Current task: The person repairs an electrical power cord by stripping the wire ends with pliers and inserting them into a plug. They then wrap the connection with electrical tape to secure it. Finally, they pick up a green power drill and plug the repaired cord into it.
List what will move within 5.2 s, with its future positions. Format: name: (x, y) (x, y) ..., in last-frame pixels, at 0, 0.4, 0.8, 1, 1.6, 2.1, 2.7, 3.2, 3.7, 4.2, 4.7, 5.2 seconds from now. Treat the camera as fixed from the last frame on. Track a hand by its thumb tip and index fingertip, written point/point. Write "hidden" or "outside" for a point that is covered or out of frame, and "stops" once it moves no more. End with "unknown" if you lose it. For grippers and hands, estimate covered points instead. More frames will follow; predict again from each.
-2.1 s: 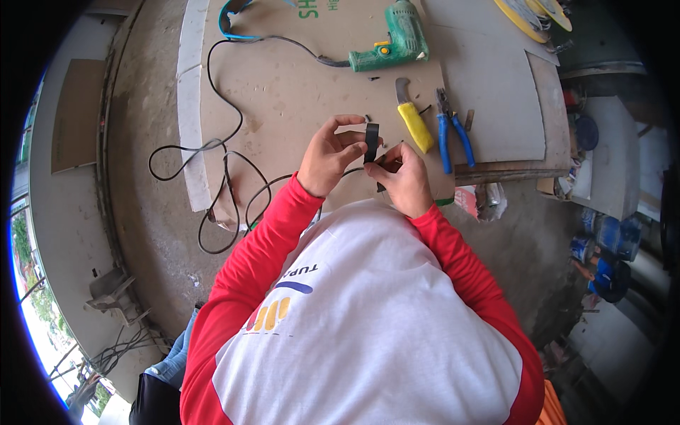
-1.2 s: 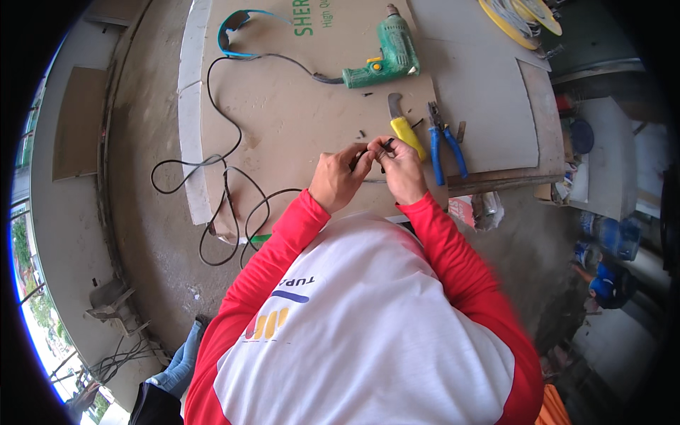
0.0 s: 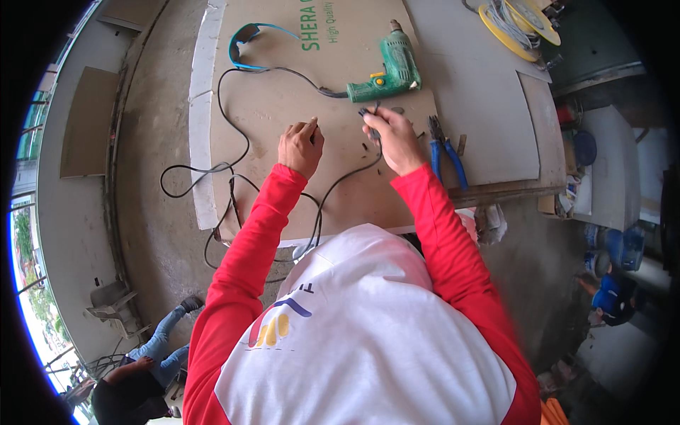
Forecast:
black power cord with plug: (373, 127) (375, 147) (366, 159) (356, 157) (356, 158) (346, 158) (358, 179) (358, 183) (344, 185) (359, 157) (351, 150) (352, 152)
left hand: (322, 137)/(320, 124) (352, 140)/(345, 139) (348, 152)/(352, 154) (348, 150)/(350, 152) (343, 143)/(345, 142) (339, 160)/(340, 149) (349, 175)/(356, 171) (347, 179)/(352, 178) (338, 176)/(341, 174) (353, 144)/(351, 144) (348, 146)/(349, 146) (342, 140)/(345, 143)
right hand: (365, 115)/(362, 118) (371, 154)/(380, 144) (356, 165)/(367, 152) (360, 160)/(368, 152) (376, 157)/(374, 151) (371, 171)/(368, 166) (361, 189)/(363, 176) (359, 192)/(367, 168) (348, 179)/(345, 181) (364, 158)/(358, 160) (356, 159)/(355, 157) (359, 167)/(354, 164)

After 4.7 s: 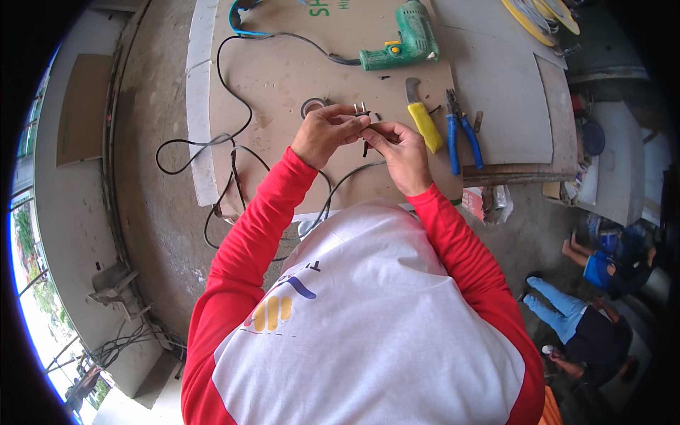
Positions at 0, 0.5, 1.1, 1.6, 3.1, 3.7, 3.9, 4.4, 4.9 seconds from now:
black electrical tape roll: (313, 108) (313, 108) (313, 108) (313, 108) (352, 139) (350, 133) (349, 133) (344, 133) (344, 138)
black power cord with plug: (363, 121) (364, 123) (360, 120) (361, 122) (376, 115) (363, 120) (362, 120) (357, 123) (357, 126)
left hand: (361, 117)/(361, 116) (355, 110)/(357, 113) (353, 108)/(354, 112) (357, 110)/(354, 114) (341, 124)/(348, 117) (361, 130)/(344, 118) (361, 128)/(346, 114) (356, 128)/(350, 124) (356, 132)/(348, 127)
right hand: (369, 131)/(367, 129) (371, 140)/(366, 136) (363, 142)/(378, 123) (367, 141)/(373, 131) (384, 125)/(378, 122) (372, 129)/(368, 123) (371, 130)/(368, 123) (365, 139)/(366, 124) (368, 130)/(366, 126)

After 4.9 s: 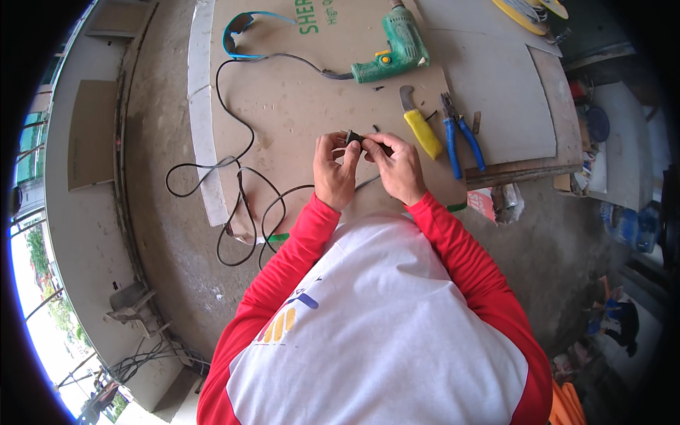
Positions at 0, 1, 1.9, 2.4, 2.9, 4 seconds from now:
black electrical tape roll: (341, 153) (353, 159) (344, 174) (343, 173) hidden (363, 152)
black power cord with plug: (355, 139) (357, 147) (363, 145) (350, 161) (353, 150) (355, 174)
left hand: (355, 145)/(347, 142) (346, 142)/(340, 134) (340, 145)/(347, 148) (344, 154)/(352, 165) (355, 153)/(353, 159) (363, 162)/(376, 126)
right hand: (366, 143)/(364, 139) (365, 151)/(365, 144) (375, 148)/(369, 149) (361, 164)/(355, 161) (365, 154)/(362, 154) (364, 173)/(367, 173)

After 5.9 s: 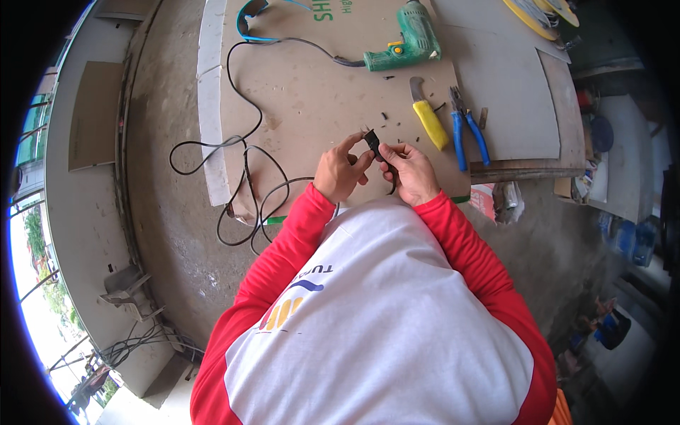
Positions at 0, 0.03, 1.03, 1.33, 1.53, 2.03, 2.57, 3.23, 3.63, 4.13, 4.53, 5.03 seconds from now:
black electrical tape roll: (352, 160) (351, 160) (368, 146) (379, 154) (368, 162) (365, 164) (357, 156) (350, 140) (348, 144) (366, 148) (377, 144) (371, 166)
black power cord with plug: (372, 140) (371, 140) (343, 161) (359, 136) (363, 139) (368, 132) (373, 129) (368, 122) (371, 120) (337, 156) (366, 125) (355, 141)
left hand: (370, 155)/(360, 139) (370, 156)/(360, 140) (363, 148)/(381, 122) (386, 174)/(381, 146) (372, 177)/(372, 159) (377, 179)/(372, 169) (370, 149)/(364, 140) (366, 138)/(367, 131) (367, 139)/(366, 128) (349, 137)/(375, 116) (373, 161)/(371, 140) (358, 142)/(360, 137)
right hand: (383, 149)/(380, 149) (383, 150)/(380, 149) (361, 176)/(361, 169) (378, 152)/(371, 145) (389, 136)/(366, 141) (363, 134)/(357, 138) (376, 129)/(371, 138) (378, 141)/(377, 133) (382, 141)/(376, 141) (366, 168)/(363, 170) (389, 144)/(384, 145) (382, 143)/(369, 152)

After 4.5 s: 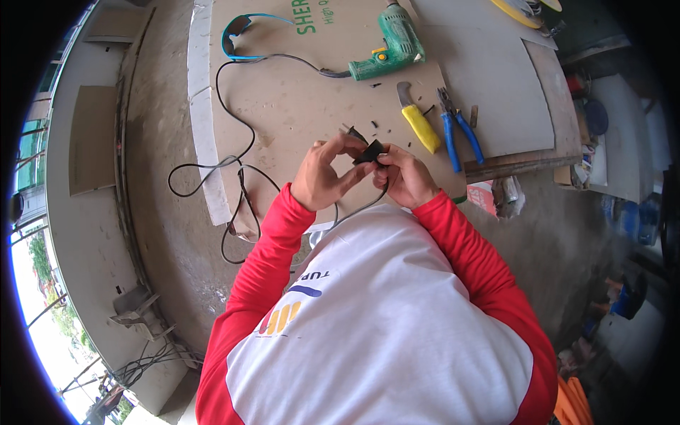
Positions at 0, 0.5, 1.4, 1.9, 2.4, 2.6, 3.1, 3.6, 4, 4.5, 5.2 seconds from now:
black electrical tape roll: (368, 154) (364, 176) (362, 157) (370, 165) (383, 157) (365, 164) (357, 165) (351, 161) (353, 178) (366, 149) (383, 152)
black power cord with plug: (356, 136) (346, 153) (361, 130) (351, 157) (372, 169) (359, 137) (363, 137) (361, 130) (347, 131) (331, 151) (354, 122)
left hand: (366, 172)/(362, 150) (348, 154)/(351, 148) (369, 162)/(356, 136) (341, 164)/(360, 138) (374, 154)/(381, 142) (367, 160)/(362, 152) (368, 158)/(363, 162) (363, 154)/(367, 153) (355, 158)/(357, 144) (354, 165)/(354, 124) (390, 175)/(386, 131)
right hand: (380, 153)/(376, 154) (373, 153)/(361, 163) (377, 145)/(373, 151) (378, 161)/(376, 162) (374, 161)/(372, 162) (375, 147)/(370, 154) (372, 141)/(366, 155) (375, 142)/(366, 147) (374, 158)/(371, 162) (376, 166)/(367, 171) (382, 147)/(376, 157)

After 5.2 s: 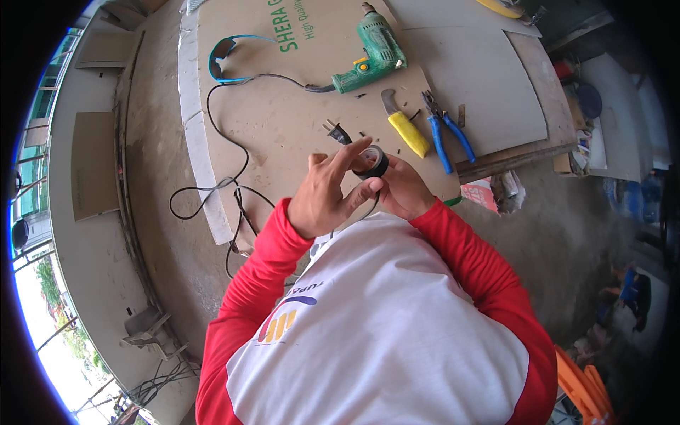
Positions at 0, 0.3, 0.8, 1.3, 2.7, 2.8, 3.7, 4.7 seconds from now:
black electrical tape roll: (369, 163) (354, 180) (346, 161) (342, 166) (346, 158) (357, 154) (350, 193) (347, 164)
black power cord with plug: (340, 135) (341, 149) (343, 136) (346, 133) (331, 173) (334, 149) (313, 214) (335, 136)
left hand: (378, 185)/(369, 142) (351, 194)/(352, 179) (355, 154)/(342, 147) (353, 160)/(350, 151) (351, 159)/(356, 129) (361, 171)/(361, 130) (319, 185)/(330, 174) (343, 157)/(335, 152)
right hand: (370, 158)/(364, 167) (363, 156)/(356, 168) (357, 145)/(350, 150) (360, 140)/(350, 148) (352, 178)/(355, 181) (357, 167)/(362, 174) (355, 208)/(353, 213) (344, 148)/(343, 154)

